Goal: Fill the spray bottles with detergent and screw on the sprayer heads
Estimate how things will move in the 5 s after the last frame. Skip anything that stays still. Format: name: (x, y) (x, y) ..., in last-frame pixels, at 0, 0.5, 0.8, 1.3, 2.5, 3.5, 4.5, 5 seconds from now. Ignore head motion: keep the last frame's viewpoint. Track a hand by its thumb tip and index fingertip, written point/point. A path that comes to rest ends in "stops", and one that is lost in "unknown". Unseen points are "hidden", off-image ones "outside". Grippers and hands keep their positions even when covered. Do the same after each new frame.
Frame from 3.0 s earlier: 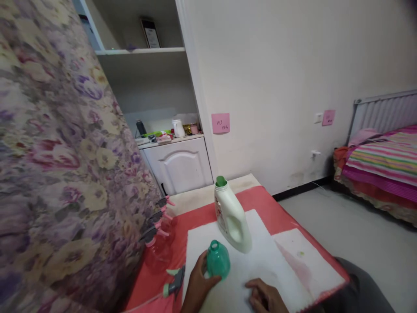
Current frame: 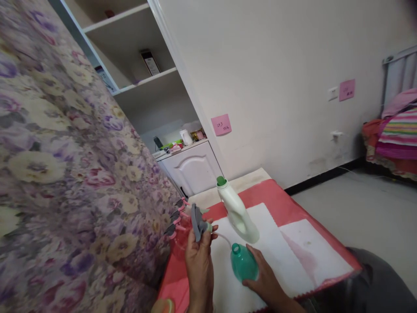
grey and green sprayer head: (199, 223) (207, 224) (218, 228) (229, 237) (230, 240) (231, 240) (231, 234) (231, 236)
left hand: (208, 229)/(205, 222) (217, 229)/(211, 222) (226, 235)/(221, 227) (236, 245)/(233, 237) (236, 251)/(230, 241) (236, 253)/(229, 240) (231, 235)/(231, 239) (232, 235)/(233, 242)
right hand: (248, 281)/(248, 247) (245, 281)/(246, 246) (246, 281)/(246, 246) (245, 282)/(246, 246) (239, 254)/(229, 246) (240, 253)/(233, 246) (237, 251)/(232, 247) (236, 253)/(233, 245)

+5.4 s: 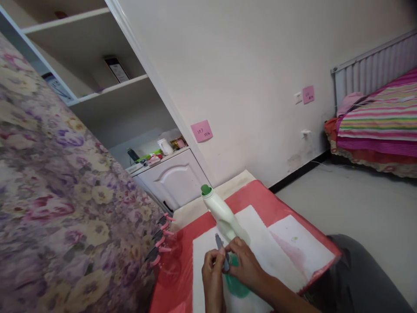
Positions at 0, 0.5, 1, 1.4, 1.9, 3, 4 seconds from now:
green spray bottle: (237, 280) (237, 280) (236, 281) (236, 282) (237, 281) (236, 280) (233, 266)

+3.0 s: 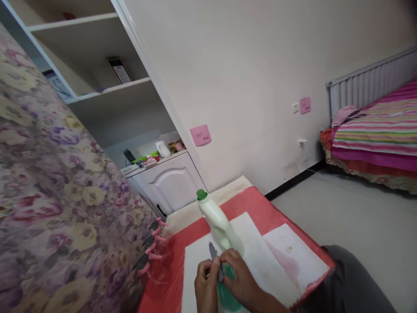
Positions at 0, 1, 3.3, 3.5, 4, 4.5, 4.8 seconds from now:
green spray bottle: (229, 292) (226, 277) (231, 288) stops
grey and green sprayer head: (215, 258) (214, 258) (216, 262) (219, 264) stops
left hand: (218, 259)/(218, 268) (217, 260)/(216, 270) (217, 300)/(217, 292) (220, 303)/(219, 287) (213, 299)/(214, 286) (219, 300)/(217, 286) (219, 301)/(217, 288)
right hand: (221, 276)/(219, 269) (218, 272)/(219, 269) (242, 303)/(232, 264) (244, 303)/(234, 267) (236, 312)/(234, 266) (235, 310)/(235, 265) outside/(234, 265)

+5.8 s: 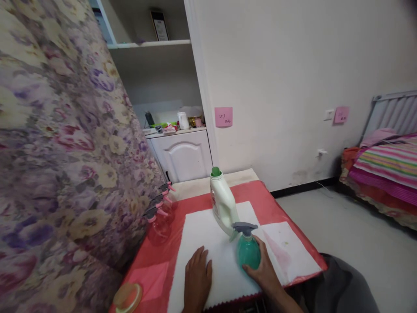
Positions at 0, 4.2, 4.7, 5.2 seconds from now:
green spray bottle: (248, 252) (251, 183) stops
grey and green sprayer head: (245, 229) (250, 169) stops
pink spray bottle: (157, 231) (152, 235) (181, 250) (218, 268)
grey and pink sprayer head: (151, 214) (147, 219) (178, 229) (217, 242)
left hand: (207, 262)/(207, 252) (157, 229)/(147, 226) unknown

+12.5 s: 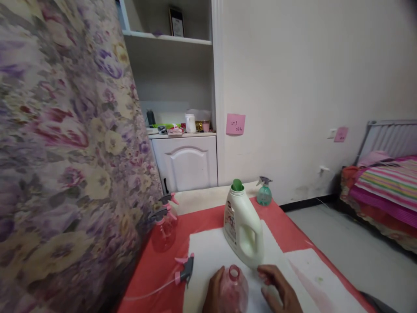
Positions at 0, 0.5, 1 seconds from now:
pale green detergent jug: (243, 225) (242, 226) (258, 225)
right hand: (263, 287)/(258, 267) (248, 232)/(249, 231) (265, 223)/(275, 233)

